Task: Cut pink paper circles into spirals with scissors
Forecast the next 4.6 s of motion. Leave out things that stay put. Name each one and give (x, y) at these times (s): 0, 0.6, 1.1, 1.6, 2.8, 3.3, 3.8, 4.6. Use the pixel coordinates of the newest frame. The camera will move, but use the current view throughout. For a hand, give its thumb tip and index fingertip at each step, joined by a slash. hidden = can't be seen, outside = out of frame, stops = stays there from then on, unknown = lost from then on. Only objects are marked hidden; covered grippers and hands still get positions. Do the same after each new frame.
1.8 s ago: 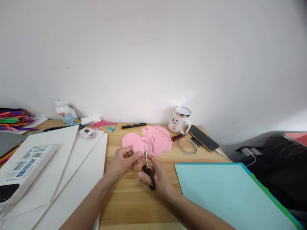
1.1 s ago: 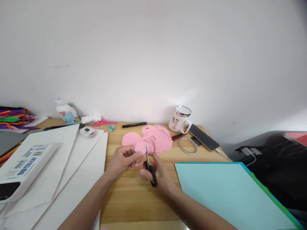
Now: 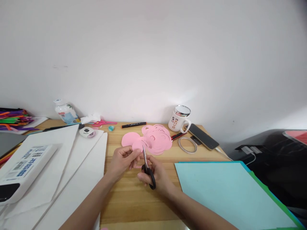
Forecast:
black-handled scissors: (147, 169) (149, 167) (149, 167) (149, 167) (148, 168) (148, 169) (149, 167) (152, 160)
pink paper spiral: (139, 149) (141, 149) (142, 147) (143, 146) (141, 149) (141, 148) (142, 151) (133, 163)
left hand: (141, 150)/(138, 161) (142, 153)/(140, 161) (140, 151)/(138, 159) (136, 147)/(134, 159) (138, 149)/(136, 157) (140, 150)/(137, 161) (142, 154)/(139, 163) (124, 139)/(126, 142)
right hand: (136, 177)/(140, 161) (138, 176)/(143, 163) (138, 175)/(142, 161) (137, 175)/(143, 161) (137, 176)/(142, 162) (137, 176)/(141, 167) (138, 173)/(144, 166) (145, 161)/(149, 155)

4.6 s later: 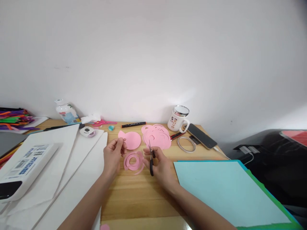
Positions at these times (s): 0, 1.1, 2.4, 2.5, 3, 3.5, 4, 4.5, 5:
black-handled scissors: (152, 158) (183, 116) (168, 147) (172, 147) (165, 137) (186, 140) (169, 147) (165, 141) (163, 115)
pink paper spiral: (133, 162) (160, 114) (160, 144) (162, 144) (162, 148) (165, 155) (162, 156) (164, 155) (163, 127)
small pink teardrop paper scrap: (121, 135) (134, 150) (144, 168) stops
left hand: (125, 138)/(126, 141) (134, 151)/(137, 153) (133, 151)/(139, 153) (133, 152)/(140, 153) (133, 152)/(139, 153) (134, 152)/(140, 154) (133, 152)/(139, 153) (132, 150)/(134, 148) (131, 149)/(133, 150)
right hand: (144, 160)/(148, 153) (172, 118)/(179, 112) (171, 149)/(167, 146) (171, 153)/(171, 147) (165, 141)/(165, 136) (179, 145)/(182, 143) (173, 152)/(169, 147) (173, 146)/(163, 140) (170, 121)/(163, 114)

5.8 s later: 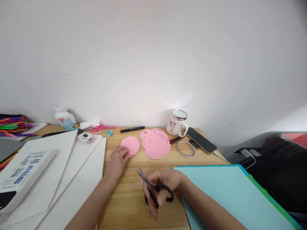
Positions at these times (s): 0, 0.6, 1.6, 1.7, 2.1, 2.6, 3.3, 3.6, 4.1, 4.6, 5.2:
black-handled scissors: (153, 187) (157, 188) (149, 162) (153, 155) (156, 153) (148, 170) (148, 170) (149, 170) (149, 170) (150, 170) (148, 172)
small pink teardrop paper scrap: (152, 197) (162, 221) (170, 224) stops
pink paper circle: (130, 145) (130, 145) (131, 146) (133, 144) (142, 154) (134, 150) stops
left hand: (130, 153)/(131, 154) (130, 153)/(131, 154) (125, 148)/(126, 147) (127, 147)/(125, 145) (145, 159)/(142, 173) (138, 156)/(134, 170) (140, 159)/(135, 170) (141, 159)/(138, 167) (141, 158)/(134, 172) (143, 160)/(135, 172) (142, 157)/(136, 173)
right hand: (160, 205)/(149, 197) (170, 211)/(155, 203) (146, 171)/(146, 163) (144, 161)/(148, 154) (146, 158)/(150, 153) (141, 183)/(140, 170) (141, 177)/(144, 173) (142, 176)/(143, 168) (139, 175)/(144, 169) (143, 174)/(144, 170) (138, 178)/(144, 171)

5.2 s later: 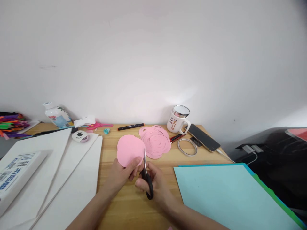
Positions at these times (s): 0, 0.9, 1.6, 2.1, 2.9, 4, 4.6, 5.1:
right hand: (134, 183)/(141, 174) (136, 180)/(143, 171) (139, 179)/(144, 170) (139, 176)/(144, 170) (136, 179)/(140, 170) (136, 180)/(142, 168) (136, 177)/(143, 168) (134, 181)/(142, 169)

